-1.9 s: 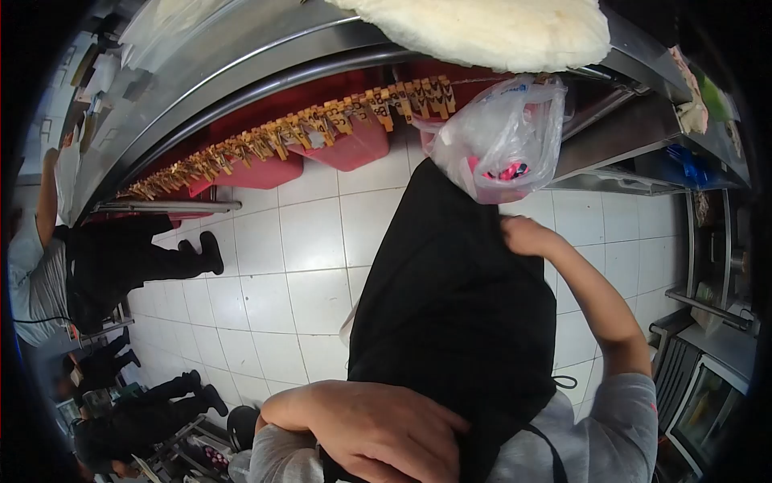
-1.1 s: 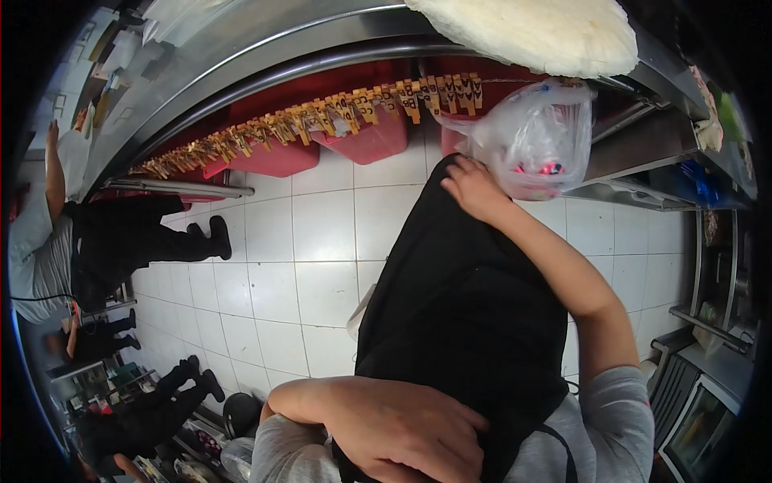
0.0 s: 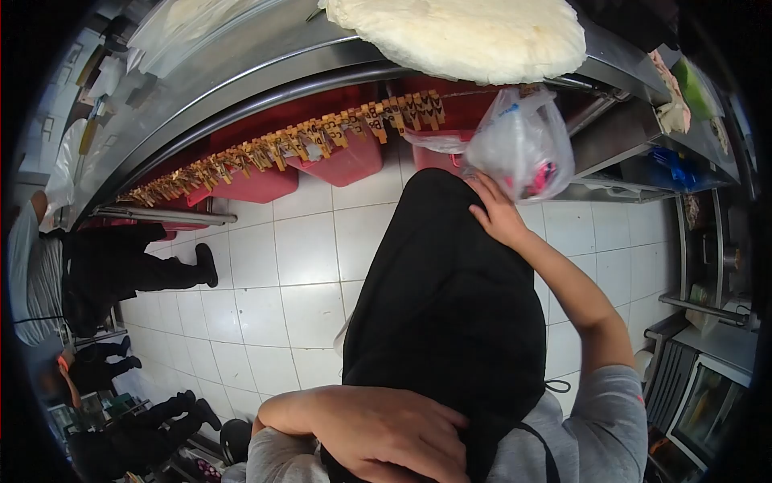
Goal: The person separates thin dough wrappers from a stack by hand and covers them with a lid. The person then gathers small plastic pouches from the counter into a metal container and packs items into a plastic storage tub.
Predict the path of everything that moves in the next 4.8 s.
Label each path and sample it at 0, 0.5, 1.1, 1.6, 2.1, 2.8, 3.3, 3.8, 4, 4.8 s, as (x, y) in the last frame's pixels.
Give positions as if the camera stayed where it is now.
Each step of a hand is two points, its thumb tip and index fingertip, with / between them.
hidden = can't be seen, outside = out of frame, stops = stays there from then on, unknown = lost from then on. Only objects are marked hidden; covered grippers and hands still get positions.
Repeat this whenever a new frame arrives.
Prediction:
translucent plastic bag with pink contents: (520, 145) (516, 160) stops
round stack of dough wrappers: (461, 31) (461, 31) (461, 31) (461, 31) (461, 31) (446, 10) (446, 4) (441, 19) (440, 24) (439, 29)
left hand: outside outside outside outside outside/(480, 465) (499, 69)/(507, 18) (531, 44)/(528, 18) (539, 10)/(514, 10) outside (550, 27)/(520, 3)
right hand: (465, 219)/(462, 194) (456, 289)/(455, 279) (461, 287)/(458, 284) (464, 278)/(462, 282) (496, 236)/(494, 222) (544, 75)/(526, 65) (546, 50)/(536, 61) (561, 42)/(529, 49) (550, 50)/(519, 54) (590, 95)/(616, 73)

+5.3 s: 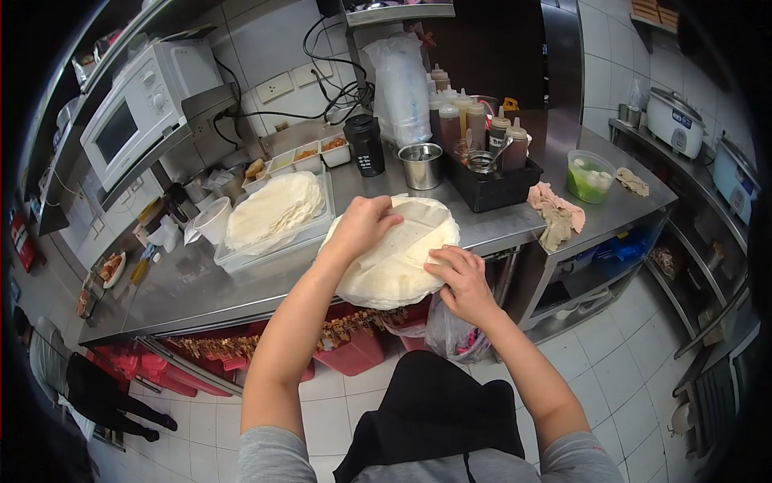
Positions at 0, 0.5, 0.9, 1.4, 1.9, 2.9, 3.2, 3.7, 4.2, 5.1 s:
round stack of dough wrappers: (391, 256) (386, 257) (391, 254) (387, 252) (389, 261) (387, 269) (392, 270) (397, 272) (382, 269) (392, 270)
thin dough wrapper: (392, 237) (384, 236) (383, 236) (368, 236) (371, 239) (349, 255) (353, 259) (362, 249) (338, 243) (210, 298)
left hand: (400, 218)/(386, 216) (435, 228)/(421, 208) (403, 204)/(387, 203) (366, 203)/(350, 205) (421, 209)/(404, 201) (347, 209)/(331, 216) (382, 216)/(357, 205) (387, 202)/(372, 190) (313, 209)/(297, 214) (211, 230)/(210, 234)
right hand: (446, 285)/(429, 268) (443, 255)/(439, 247) (435, 250)/(437, 232) (436, 248)/(436, 236) (412, 234)/(425, 210) (408, 243)/(426, 230) (386, 231)/(392, 208) (403, 234)/(413, 211) (402, 236)/(409, 213) (324, 268)/(320, 202)

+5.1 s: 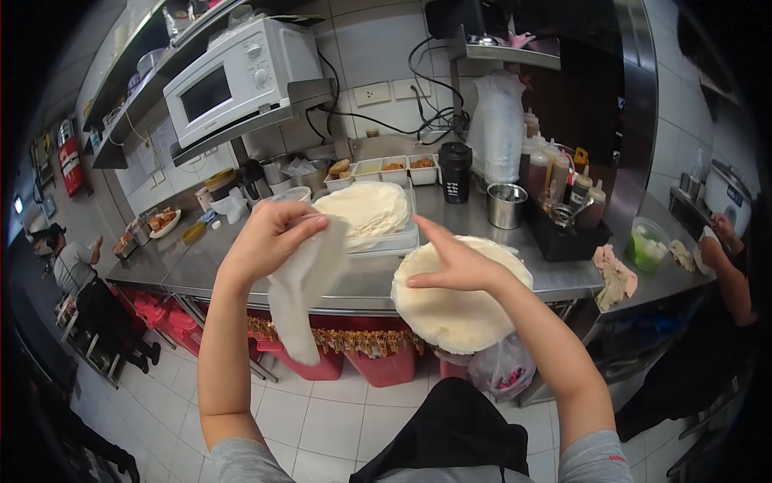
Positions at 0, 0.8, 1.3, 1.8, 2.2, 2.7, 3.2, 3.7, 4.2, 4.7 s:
round stack of dough wrappers: (462, 295) (462, 295) (462, 295) (463, 290) (475, 268) (472, 274) (472, 275) (466, 278) stops
thin dough wrapper: (303, 285) (333, 194) (347, 205) (375, 207) stops
thin dough wrapper: (462, 292) (462, 292) (462, 292) (462, 292) (477, 263) (474, 266) (472, 263) (457, 243) (432, 237) (424, 247)
left hand: (323, 220)/(315, 223) (308, 195)/(309, 190) (332, 244)/(337, 221) (437, 313)/(473, 294) (504, 300)/(503, 283) (498, 286)/(492, 281) (501, 269)/(489, 271) (464, 201)/(451, 205) (428, 190)/(420, 192) (505, 241)/(502, 232)
right hand: (416, 283)/(422, 220) (365, 179)/(356, 180) (385, 223)/(384, 210) (512, 361)/(502, 361) (523, 283)/(517, 271) (517, 287)/(517, 272) (505, 290)/(512, 285) (497, 299)/(501, 300) (487, 277)/(492, 276) (474, 278)/(479, 265)

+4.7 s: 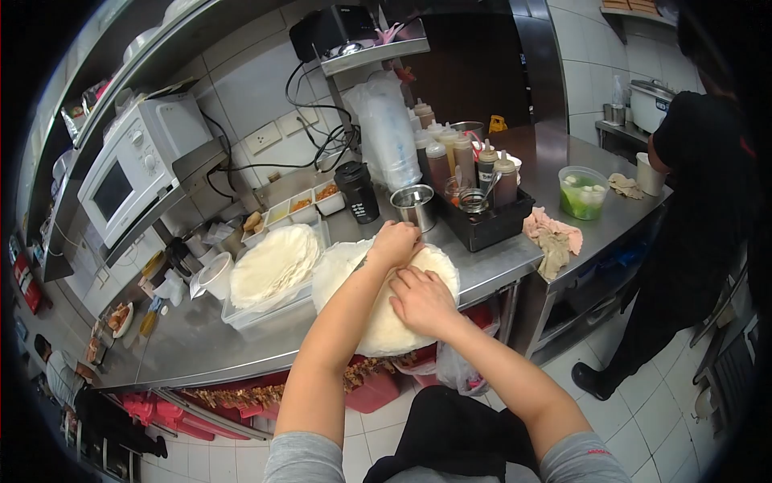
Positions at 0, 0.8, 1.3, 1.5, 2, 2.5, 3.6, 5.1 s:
thin dough wrapper: (351, 275) (344, 271) (350, 273) (353, 277) (338, 267) (336, 267) (335, 269) (348, 277)
left hand: (422, 247)/(416, 238) (397, 226)/(387, 228) (362, 222)/(351, 219) (391, 238)/(387, 226) (397, 245)/(395, 244) (399, 242)/(396, 243) (395, 227)/(389, 226) (376, 240)/(362, 235)
right hand: (394, 300)/(397, 284) (404, 281)/(409, 261) stops

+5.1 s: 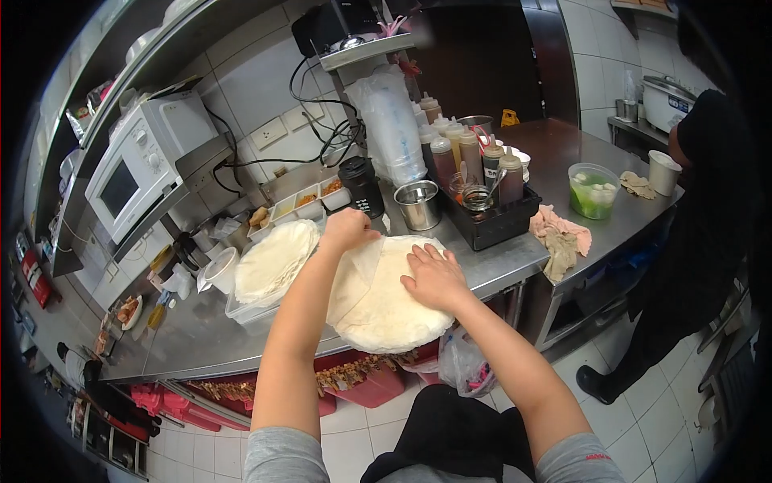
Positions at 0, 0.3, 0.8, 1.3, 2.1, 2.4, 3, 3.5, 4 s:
thin dough wrapper: (352, 273) (334, 269) (268, 273) (212, 325) (230, 215) (260, 263) (273, 257) stops
left hand: (379, 237)/(365, 232) (336, 228)/(324, 227) (236, 229)/(226, 237) (210, 247)/(210, 261) (203, 233)/(199, 229) (244, 288)/(243, 285) (270, 262)/(263, 252) (276, 268)/(264, 258) (352, 338)/(350, 286)
right hand: (406, 278)/(414, 255) (406, 277)/(414, 254) (406, 278)/(413, 255) (275, 279)/(282, 221) (249, 195)/(243, 191) (294, 260)/(287, 258) (272, 267)/(284, 239) (282, 267)/(300, 241) (396, 359)/(369, 314)

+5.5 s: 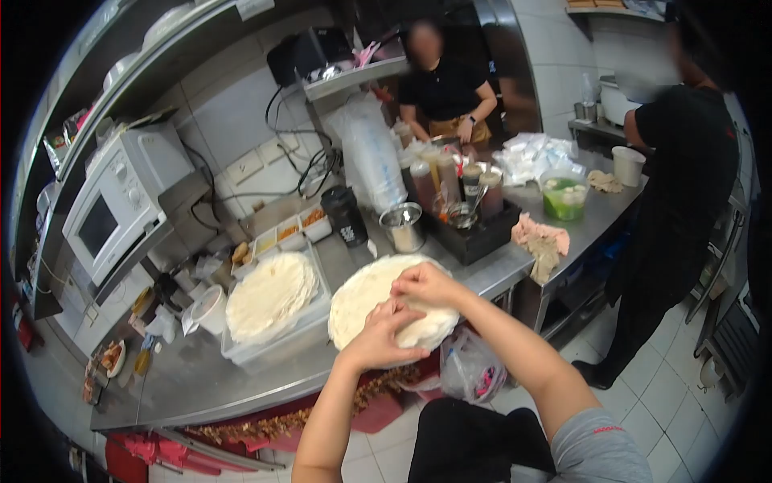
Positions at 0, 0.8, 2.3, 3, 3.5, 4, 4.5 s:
thin dough wrapper: (392, 304) (394, 306) (385, 279) (386, 285) (356, 291) (301, 302) (224, 343)
left hand: (422, 352)/(421, 318) (423, 332)/(416, 326) (363, 260)/(348, 267) (405, 263)/(390, 244) (339, 263)/(325, 260) (254, 285)/(242, 291) (165, 318)/(172, 322)
right hand: (395, 286)/(396, 293) (433, 328)/(426, 339) (433, 320)/(444, 344) (420, 295)/(431, 280) (410, 290)/(422, 264) unknown

